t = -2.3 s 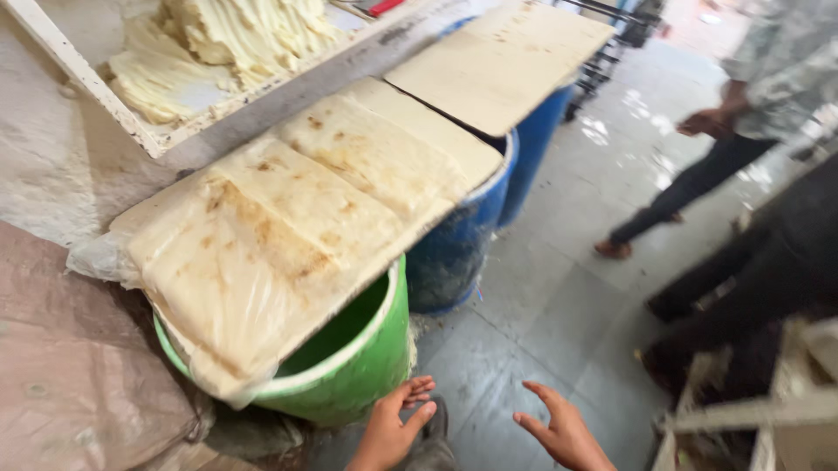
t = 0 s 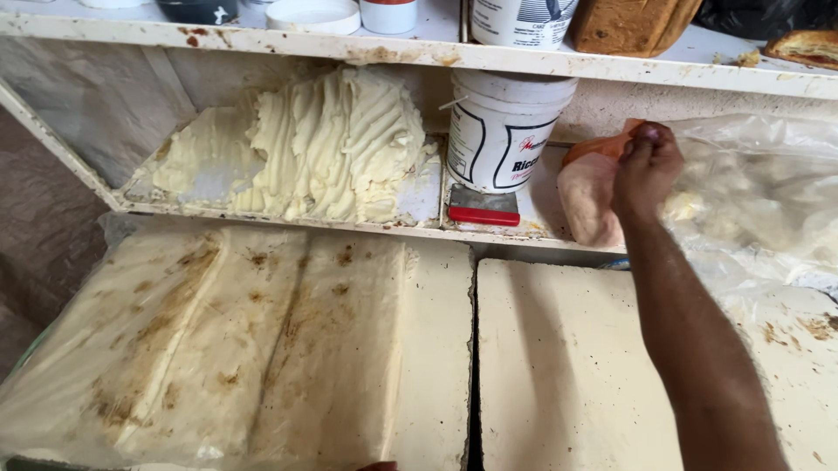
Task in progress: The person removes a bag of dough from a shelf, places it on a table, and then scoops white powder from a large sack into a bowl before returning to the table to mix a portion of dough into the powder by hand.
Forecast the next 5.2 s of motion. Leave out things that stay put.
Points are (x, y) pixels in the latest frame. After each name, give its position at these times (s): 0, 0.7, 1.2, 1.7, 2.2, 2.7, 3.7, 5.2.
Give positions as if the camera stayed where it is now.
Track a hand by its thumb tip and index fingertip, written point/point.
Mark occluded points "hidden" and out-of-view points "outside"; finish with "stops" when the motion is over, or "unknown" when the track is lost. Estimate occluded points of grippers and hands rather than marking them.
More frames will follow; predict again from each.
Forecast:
pink plastic bag: (593, 196) (561, 402) outside outside outside hidden hidden hidden
right hand: (647, 128)/(635, 130) (603, 293)/(602, 261) outside outside outside unknown

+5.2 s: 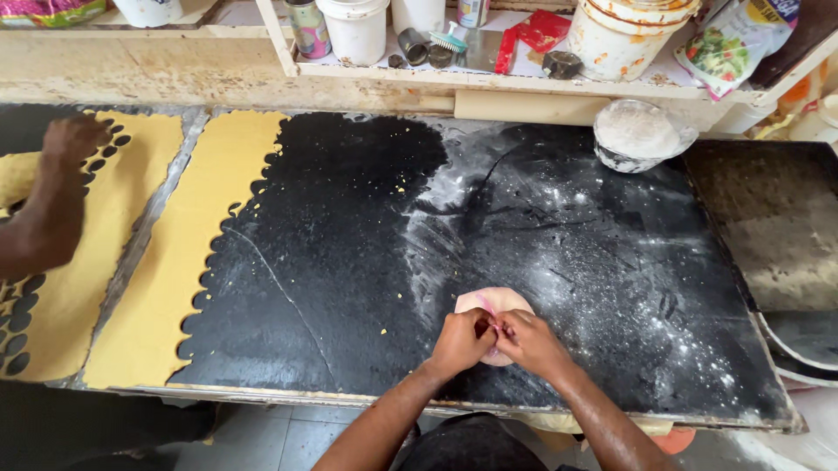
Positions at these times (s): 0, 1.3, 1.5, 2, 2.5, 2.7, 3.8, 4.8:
right hand: (496, 337)/(498, 323) (504, 334)/(505, 328) (506, 335)/(502, 327) (508, 330)/(504, 321) (516, 314)/(509, 312) (525, 300)/(514, 309) (508, 360)/(516, 345) (513, 335)/(516, 325)

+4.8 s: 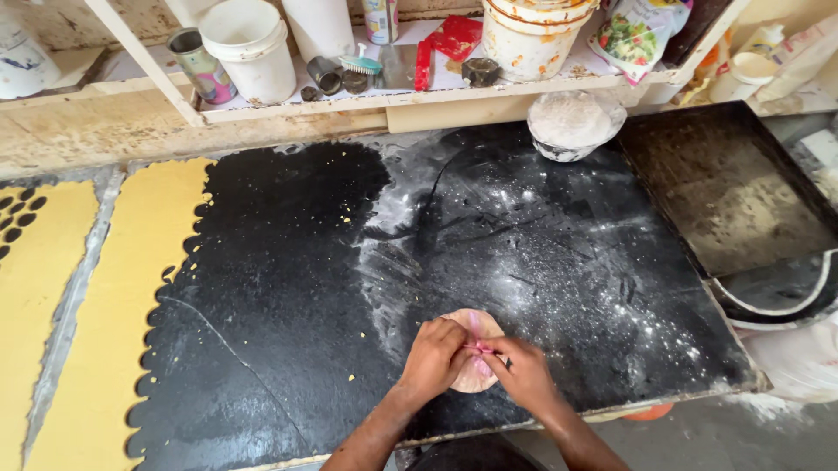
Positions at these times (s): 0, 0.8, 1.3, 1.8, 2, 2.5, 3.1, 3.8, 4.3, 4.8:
pink plastic bag: (474, 345) (470, 348) (468, 311) (467, 295) (465, 288) (462, 294) (461, 295) (465, 298) (479, 312) (479, 287)
left hand: (471, 352)/(465, 344) (466, 318)/(467, 315) (418, 269)/(413, 261) (436, 320)/(421, 296) (432, 301)/(429, 286) (445, 304)/(432, 299) (441, 272)/(446, 275) (470, 289)/(473, 296) (442, 278)/(450, 288) (453, 244)/(456, 253)
right hand: (485, 354)/(486, 344) (495, 370)/(489, 365) (528, 259)/(526, 248) (484, 359)/(487, 343) (473, 355)/(475, 336) (464, 347)/(471, 318) (496, 304)/(486, 306) (501, 328)/(500, 313) (499, 281)/(494, 277) (522, 257)/(513, 248)

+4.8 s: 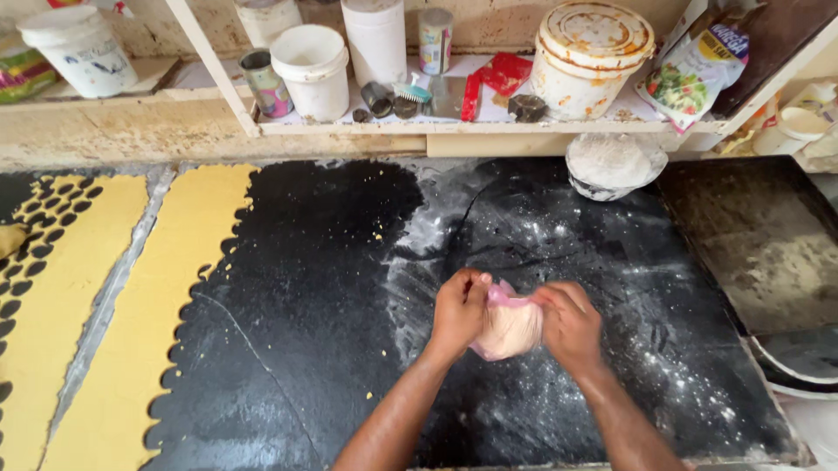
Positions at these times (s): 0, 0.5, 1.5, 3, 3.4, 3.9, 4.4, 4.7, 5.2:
pink plastic bag: (507, 323) (509, 316) (497, 302) (522, 288) (456, 319) (471, 385) (568, 401) outside outside
left hand: (486, 278)/(487, 287) (493, 266)/(491, 275) (474, 251)/(478, 262) (462, 286)/(461, 283) (437, 309)/(441, 295) (452, 369)/(467, 350) (549, 417)/(550, 374) outside outside
right hand: (553, 297)/(545, 288) (554, 291)/(548, 284) (546, 275)/(539, 271) (538, 254)/(532, 240) (451, 339)/(465, 292) (482, 399)/(477, 375) outside/(574, 463) outside outside

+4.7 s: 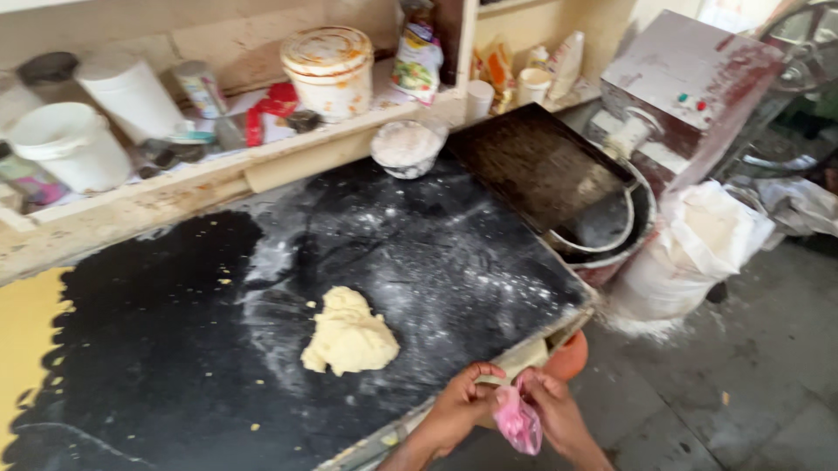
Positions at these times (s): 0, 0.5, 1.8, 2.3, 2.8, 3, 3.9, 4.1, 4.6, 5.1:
pink plastic bag: (516, 419) (588, 369) (661, 297) (602, 302) hidden hidden hidden hidden hidden hidden
left hand: (504, 398)/(507, 374) (574, 369)/(552, 347) (581, 263)/(574, 257) (548, 276)/(539, 274) (538, 319)/(528, 315) (509, 364)/(501, 360) (376, 439)/(372, 432) (341, 417)/(337, 410) (281, 372)/(283, 364) (279, 354)/(293, 348)
right hand: (527, 378)/(516, 384) (590, 381)/(598, 351) (655, 286)/(646, 283) (623, 290)/(616, 292) (602, 320)/(599, 320) (586, 355)/(583, 355) (426, 373)/(417, 361) (402, 335)/(397, 327) (367, 340)/(370, 294) (355, 366)/(375, 311)

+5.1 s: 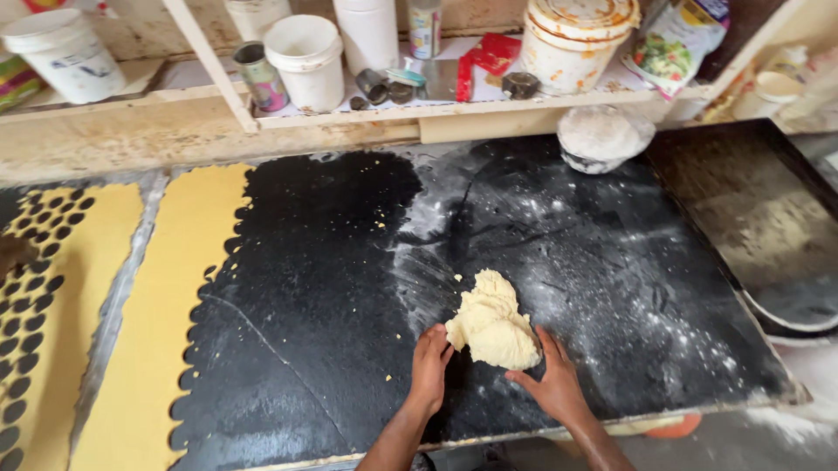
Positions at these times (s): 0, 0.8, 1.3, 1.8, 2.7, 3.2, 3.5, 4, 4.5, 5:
small piece of pale dough: hidden hidden hidden hidden (552, 340) (551, 350) (563, 349) (555, 336) (549, 319) (544, 319)
left hand: (437, 329)/(443, 325) (439, 334)/(433, 326) (441, 335)/(434, 327) (444, 335)/(435, 327) (446, 334)/(436, 326) (447, 334)/(438, 325) (446, 332)/(437, 325) (448, 335)/(432, 321) stops
right hand: (508, 372)/(542, 324) (510, 364)/(533, 327) (521, 358)/(527, 329) (525, 369)/(528, 336) (566, 329)/(565, 317) (551, 352)/(549, 337) (554, 358)/(552, 340) (558, 325)/(550, 316) (541, 327)/(536, 310) (540, 309)/(536, 303)

